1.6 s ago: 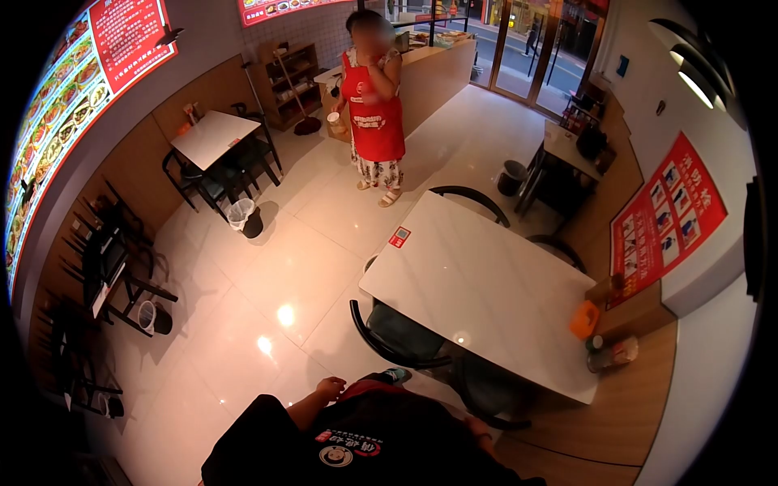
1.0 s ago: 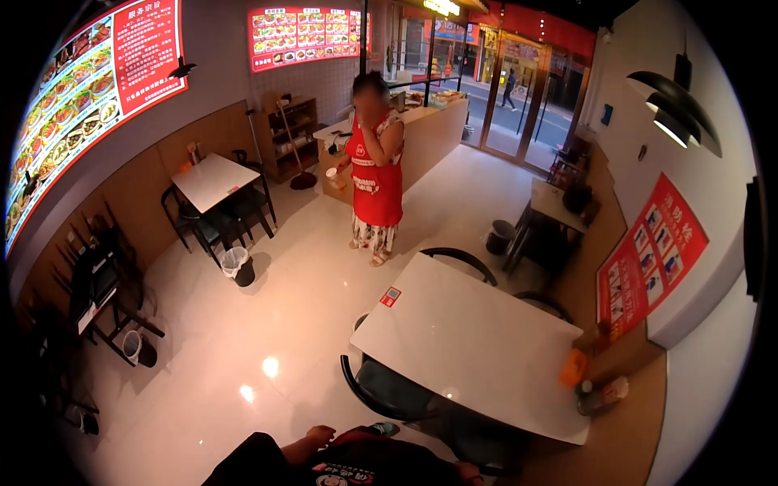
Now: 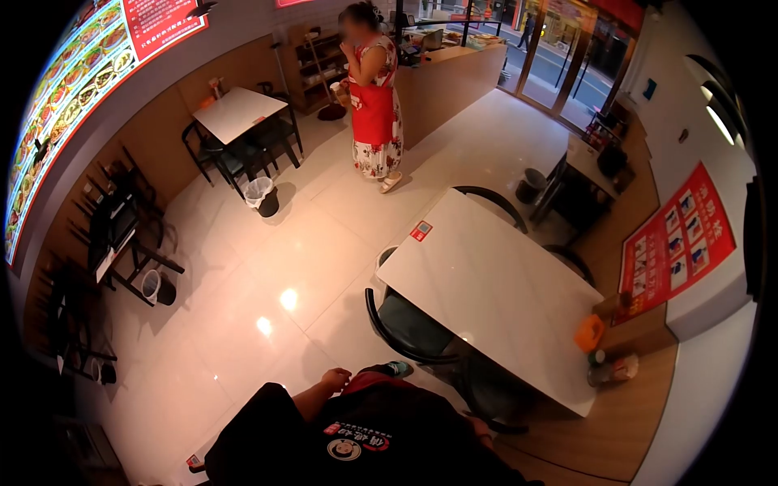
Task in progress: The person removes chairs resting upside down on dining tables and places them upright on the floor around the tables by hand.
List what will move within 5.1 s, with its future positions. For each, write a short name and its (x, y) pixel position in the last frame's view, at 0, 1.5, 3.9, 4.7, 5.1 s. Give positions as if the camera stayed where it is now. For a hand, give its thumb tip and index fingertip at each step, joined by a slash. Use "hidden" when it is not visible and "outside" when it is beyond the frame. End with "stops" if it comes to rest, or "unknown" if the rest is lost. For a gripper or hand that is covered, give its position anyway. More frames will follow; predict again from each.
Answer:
left hand: (349, 375)/(351, 375) (339, 402)/(341, 402) (301, 381)/(303, 379) (303, 389)/(306, 387) (304, 400)/(307, 399)
right hand: (465, 418)/(463, 419) (455, 425)/(455, 425) (636, 371)/(637, 329) (434, 358)/(435, 359) (425, 362)/(425, 364)

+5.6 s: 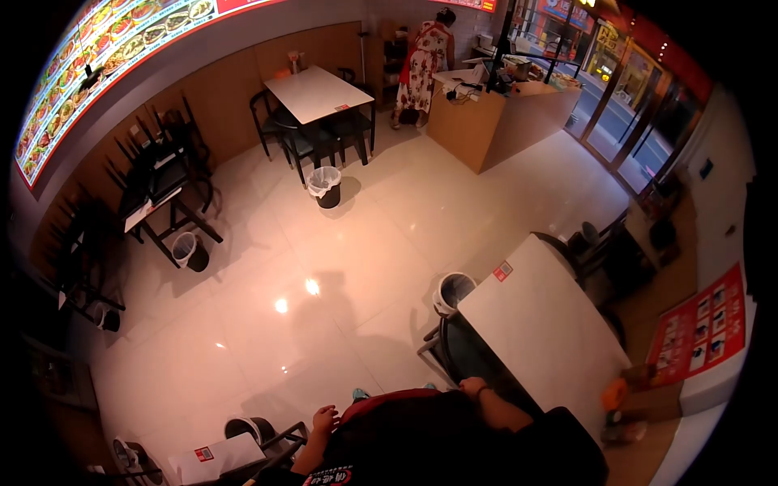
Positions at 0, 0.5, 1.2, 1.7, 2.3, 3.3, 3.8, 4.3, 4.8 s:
black chair with dark green seat: (280, 454) (280, 454) (280, 454) (280, 454) (280, 454) (236, 420) (265, 336) (258, 292) (243, 284)
left hand: (334, 408)/(335, 406) (301, 405)/(303, 404) (261, 335)/(264, 335) (251, 268)/(253, 270) (293, 284)/(298, 287) (265, 294)/(268, 297) (266, 281)/(268, 283) (249, 274)/(259, 254) (267, 261)/(276, 234)
right hand: (460, 388)/(461, 386) (430, 371)/(432, 375) (387, 299)/(386, 303) (346, 383)/(346, 387) (233, 448)/(230, 451) (258, 482)/(246, 463) (266, 428)/(249, 414) (285, 365)/(263, 363) (290, 382)/(264, 372)

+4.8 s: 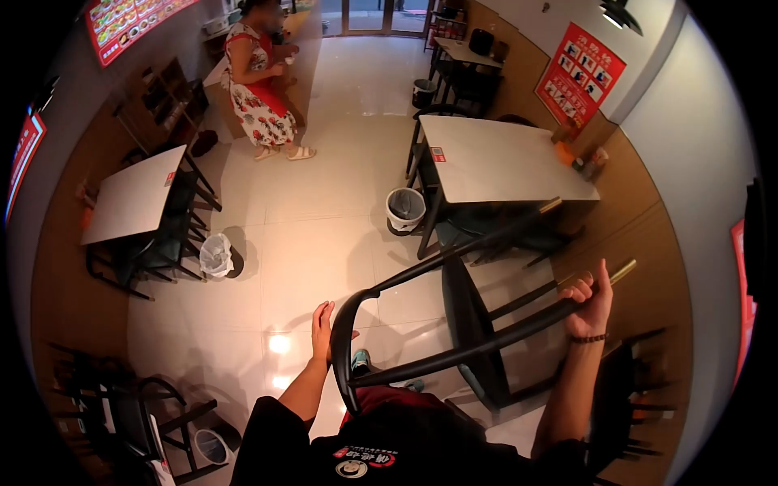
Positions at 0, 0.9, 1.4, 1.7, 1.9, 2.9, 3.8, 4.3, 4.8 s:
black chair with dark green seat: (468, 328) (530, 352) (557, 352) (547, 335) (541, 341) (554, 384) (560, 378) stops
black chair with dark green seat: (614, 395) (614, 395) (614, 395) (614, 395) (614, 395) (614, 395) (614, 395) (622, 372) (637, 334)
left hand: (354, 334)/(331, 305) (504, 345)/(521, 336) (551, 325)/(552, 310) (550, 324)/(551, 307) (555, 329)/(556, 314) (554, 365)/(554, 362) (583, 265)/(580, 266) (551, 261)/(547, 261) (582, 258)/(579, 260)
right hand: (604, 263)/(594, 286) (550, 331)/(542, 331) (538, 411)/(534, 408) (480, 459)/(477, 456) (411, 441)/(407, 441) (443, 448)/(438, 444) (630, 352)/(630, 363) (645, 347)/(641, 351) (672, 308)/(667, 310)

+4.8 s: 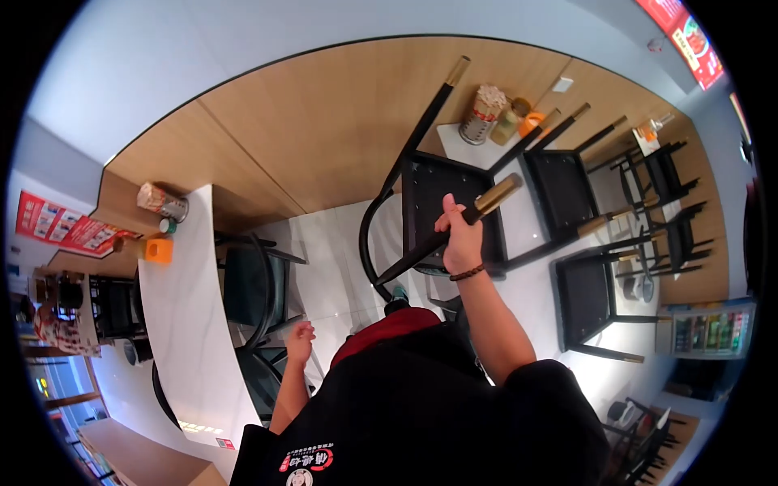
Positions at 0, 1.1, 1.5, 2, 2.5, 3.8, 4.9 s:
black chair with dark green seat: (447, 213) (307, 326) (333, 311) (405, 250) (423, 235) (453, 242) (453, 242)
left hand: (309, 329)/(310, 326) (221, 404)/(195, 404) (242, 413)/(259, 396) (338, 292)/(352, 269) (394, 232)/(392, 220) (420, 326)/(411, 328) (531, 433)/(528, 432)
right hand: (449, 199)/(451, 225) (329, 223)/(339, 237) (371, 206)/(373, 213) (457, 229)/(449, 231) (509, 336)/(505, 338) (397, 463)/(393, 462) outside

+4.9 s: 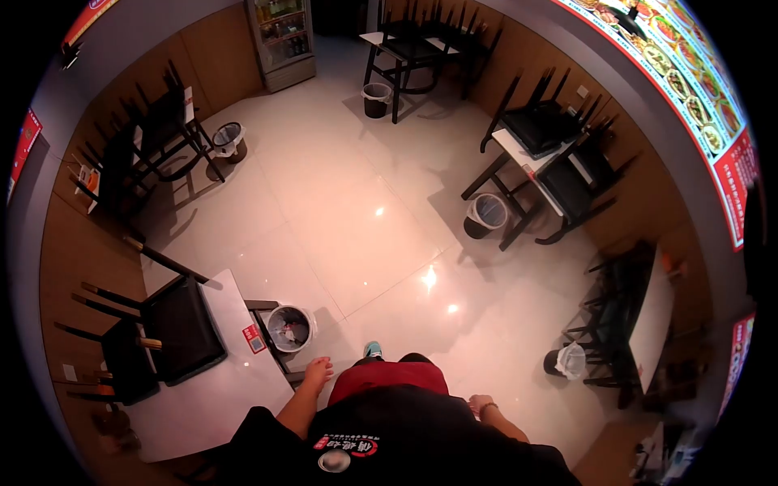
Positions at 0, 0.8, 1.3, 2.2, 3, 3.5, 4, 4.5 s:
black chair with dark green seat: (182, 328) (182, 328) (182, 328) (152, 259) (128, 176) (136, 179) (162, 196) (166, 252)
left hand: (327, 360)/(330, 360) (283, 280)/(284, 284) (179, 255)/(169, 279) (125, 209)/(133, 207) (95, 166)/(98, 167) (101, 197)/(105, 195) (169, 272)/(172, 276) (193, 283)/(196, 285)
right hand: (469, 397)/(466, 401) (395, 170)/(395, 173) (314, 171)/(317, 172) (185, 143)/(187, 145) (181, 122)/(171, 110) (152, 108)/(144, 110) (138, 185)/(137, 185) (144, 230)/(145, 226)

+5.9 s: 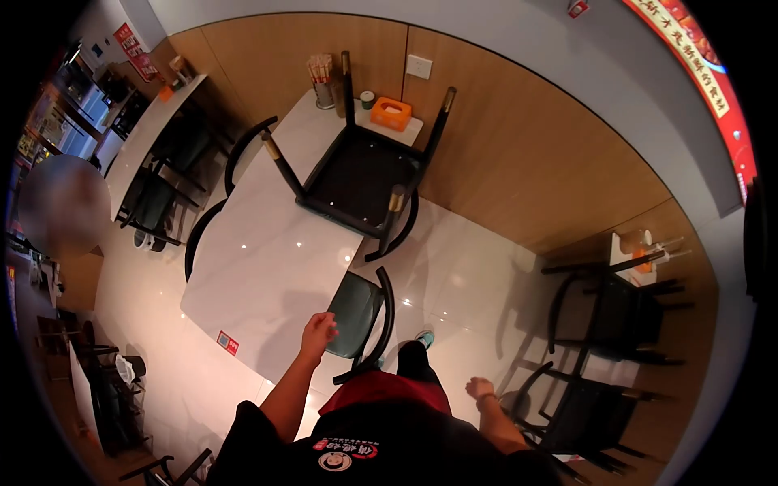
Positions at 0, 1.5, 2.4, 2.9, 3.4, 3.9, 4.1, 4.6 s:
black chair with dark green seat: (362, 179) (380, 183) (523, 220) (510, 273) (506, 287) (471, 256) (452, 242) (407, 224)
left hand: (330, 317)/(332, 317) (453, 181)/(445, 191) (613, 178)/(603, 188) (639, 204)/(627, 212) (532, 179)/(528, 201) (338, 233)/(340, 236) (353, 235)/(358, 238) (344, 235)/(347, 237)
right hand: (465, 383)/(462, 386) (509, 351)/(505, 350) (542, 376)/(565, 364) (557, 398)/(580, 392) (610, 336)/(619, 318) (508, 229)/(514, 226) (486, 241)/(494, 234) (431, 208)/(435, 208)

